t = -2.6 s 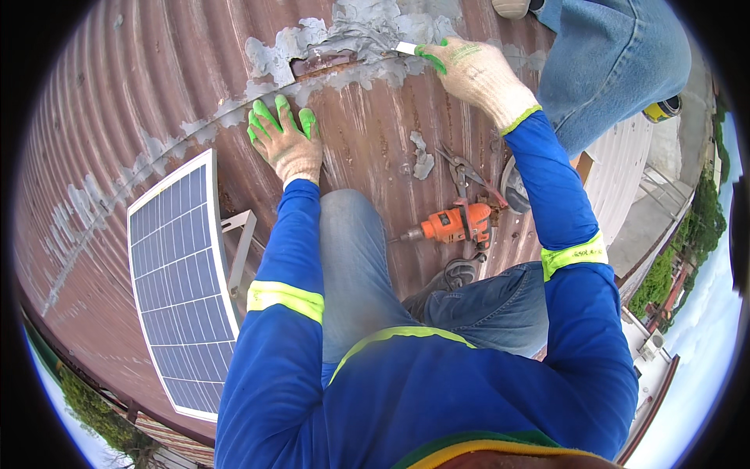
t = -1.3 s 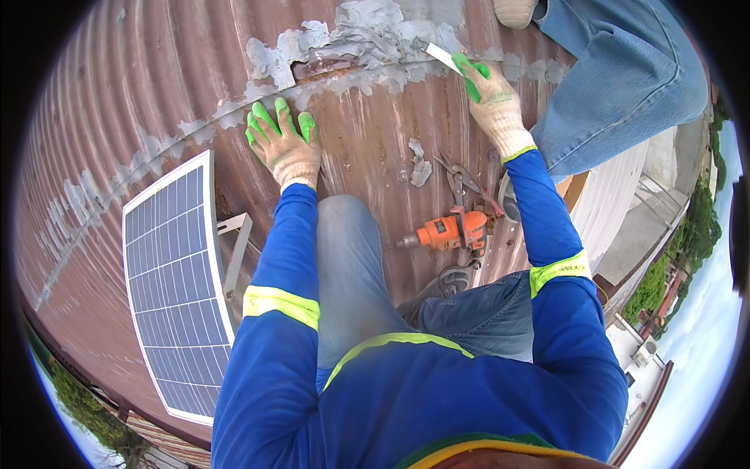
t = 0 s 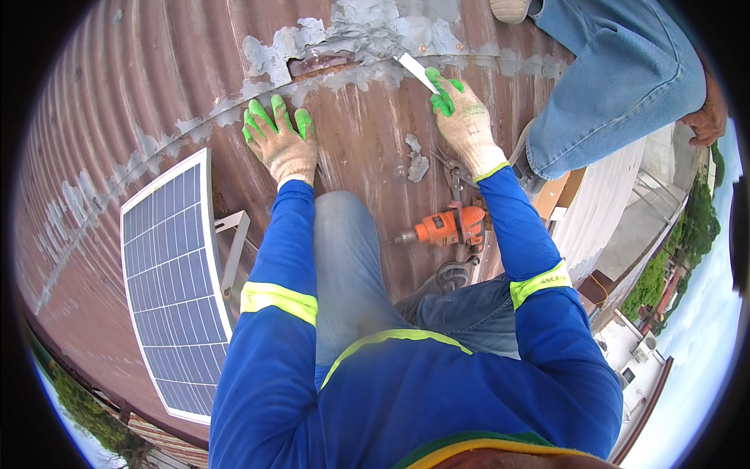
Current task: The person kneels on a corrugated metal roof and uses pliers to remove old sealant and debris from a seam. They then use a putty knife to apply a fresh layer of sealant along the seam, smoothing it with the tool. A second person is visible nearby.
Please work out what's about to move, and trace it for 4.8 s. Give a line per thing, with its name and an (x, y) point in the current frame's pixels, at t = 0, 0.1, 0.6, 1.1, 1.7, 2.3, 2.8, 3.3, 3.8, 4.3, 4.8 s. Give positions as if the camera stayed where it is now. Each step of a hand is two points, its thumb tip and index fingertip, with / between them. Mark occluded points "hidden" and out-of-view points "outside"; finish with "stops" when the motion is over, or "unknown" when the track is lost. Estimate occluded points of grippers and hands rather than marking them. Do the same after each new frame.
flat metal strip used as putty knife: (420, 74) (403, 77) (414, 78) (408, 73) (412, 82) (409, 76) (354, 63) (361, 41) (315, 76) (297, 76) (351, 65)
right hand: (438, 100)/(431, 75) (418, 105)/(413, 80) (441, 102)/(425, 82) (435, 97)/(418, 77) (436, 104)/(424, 82) (432, 100)/(423, 79) (368, 95)/(367, 65) (367, 64)/(372, 46) (293, 109)/(319, 75) (278, 111)/(301, 76) (320, 89)/(354, 64)

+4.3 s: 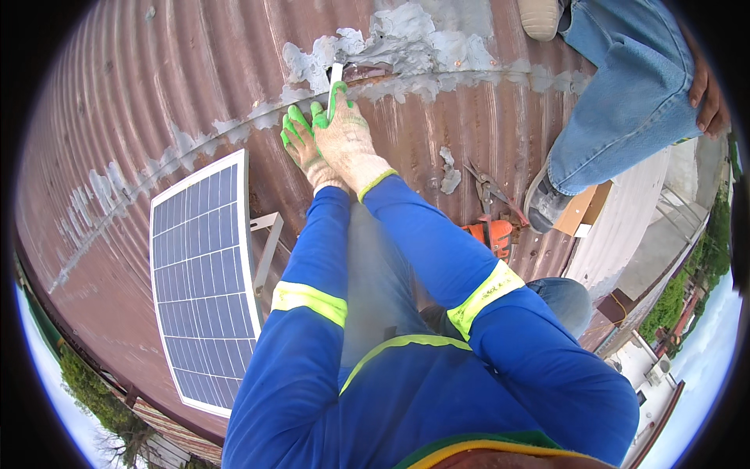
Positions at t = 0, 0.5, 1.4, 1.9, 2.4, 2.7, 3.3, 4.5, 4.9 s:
flat metal strip used as putty knife: (335, 84) (389, 76) (371, 58) (428, 36) (422, 41) (453, 45) (473, 66) (468, 92) (427, 72)
right hand: (316, 118)/(339, 84) (358, 98)/(391, 76) (361, 97)/(378, 64) (452, 70)/(436, 50) (458, 75)/(435, 52) (487, 71)/(457, 50) (501, 88)/(483, 72) (495, 121)/(478, 108) (442, 105)/(439, 81)

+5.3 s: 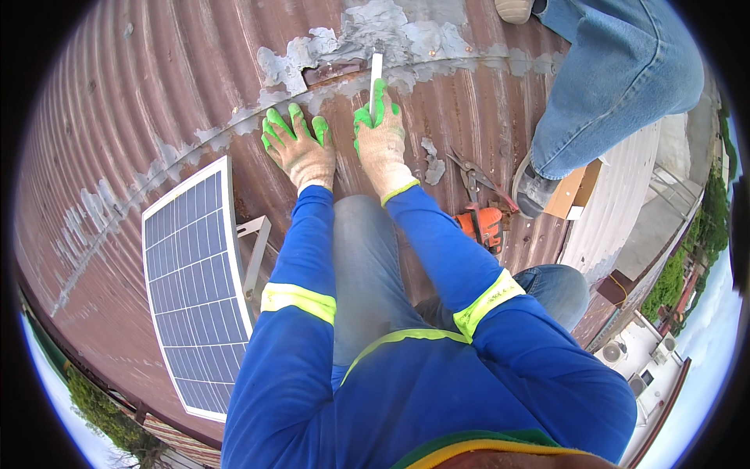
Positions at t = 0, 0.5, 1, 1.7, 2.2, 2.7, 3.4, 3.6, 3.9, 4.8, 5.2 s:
flat metal strip used as putty knife: (376, 77) (327, 88) (367, 63) (319, 87) (390, 32) outside (393, 1) (395, 23) (403, 13) (364, 52) (372, 67)
right hand: (356, 121)/(379, 88) (313, 130)/(331, 95) (365, 97)/(374, 67) (316, 126)/(325, 92) (422, 25)/(395, 15) outside (426, 3)/outside (432, 18)/(405, 8) (422, 42)/(410, 17) (345, 87)/(363, 62) (349, 103)/(372, 74)

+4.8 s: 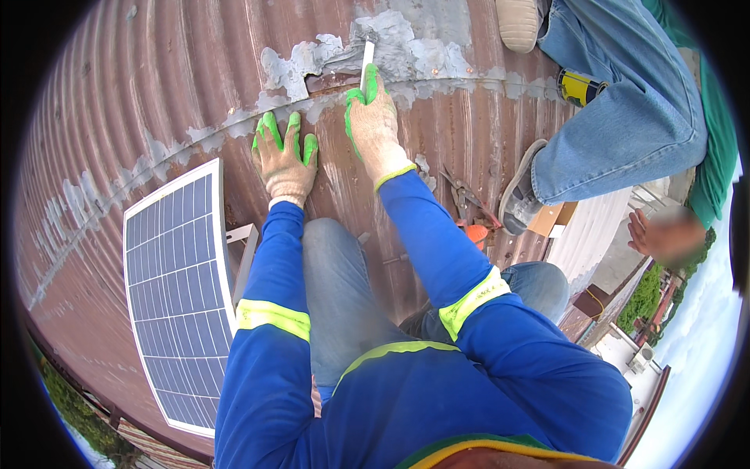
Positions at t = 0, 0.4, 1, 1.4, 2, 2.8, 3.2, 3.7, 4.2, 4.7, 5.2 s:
flat metal strip used as putty knife: (367, 63) (374, 80) (345, 72) (320, 80) (355, 89) (319, 95) (338, 82) (321, 95) (323, 99) (368, 63) (368, 49)
right hand: (345, 97)/(364, 73) (349, 115)/(372, 87) (319, 105)/(348, 76) (309, 125)/(325, 90) (335, 127)/(358, 96) (305, 136)/(323, 103) (338, 126)/(342, 95) (317, 135)/(322, 102) (326, 144)/(327, 115) (416, 81)/(382, 69) (426, 57)/(384, 46)

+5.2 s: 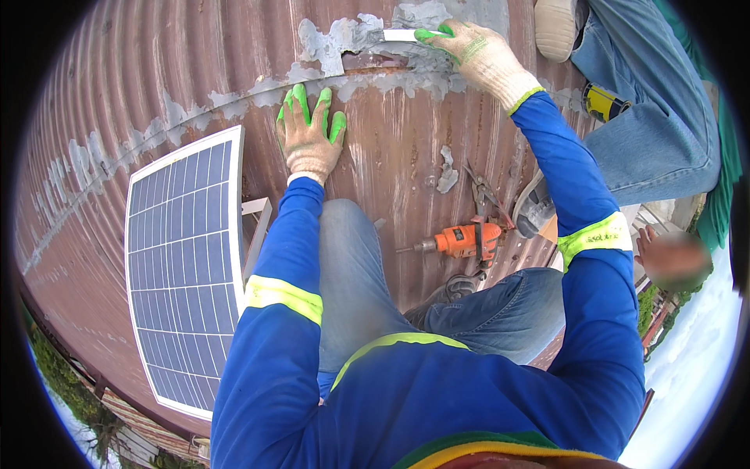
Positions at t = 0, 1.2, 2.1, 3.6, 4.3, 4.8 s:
flat metal strip used as putty knife: (407, 35) (413, 35) (441, 74) (393, 107) (402, 105) (415, 95)
right hand: (463, 52)/(423, 35) (461, 35)/(432, 30) (481, 101)/(459, 76) (386, 152)/(403, 117) (391, 145)/(402, 122) (401, 132)/(416, 108)

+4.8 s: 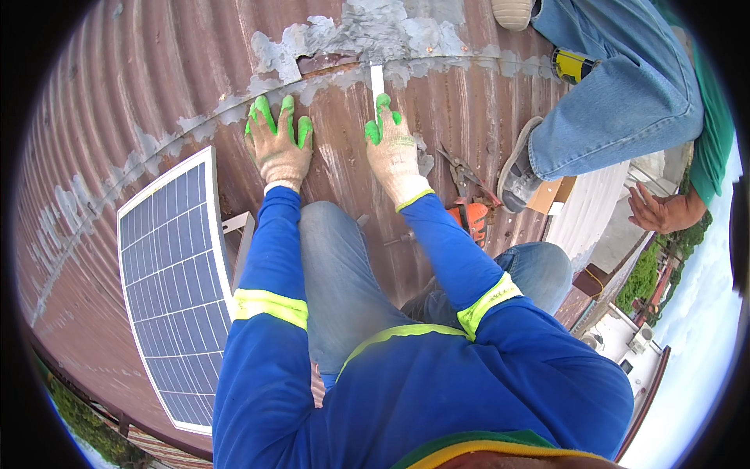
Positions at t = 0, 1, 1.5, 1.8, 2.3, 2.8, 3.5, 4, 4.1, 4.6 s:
flat metal strip used as putty knife: (379, 87) (369, 96) (353, 68) (319, 74) (294, 47) (308, 66) (288, 48) (406, 21) (404, 19) (375, 43)
left hand: (305, 123)/(290, 98) (304, 124)/(288, 101) (303, 127)/(287, 106) (297, 127)/(280, 107) (296, 135)/(272, 116) (298, 130)/(272, 110) (302, 130)/(282, 108) (307, 123)/(291, 100) stops
right hand: (370, 126)/(381, 100) (372, 136)/(376, 105) (326, 105)/(341, 83) (295, 82)/(295, 79) (266, 44)/(260, 48) (277, 76)/(278, 76) (264, 72)/(267, 70) (431, 39)/(414, 13) (429, 38)/(413, 15) (386, 66)/(388, 49)

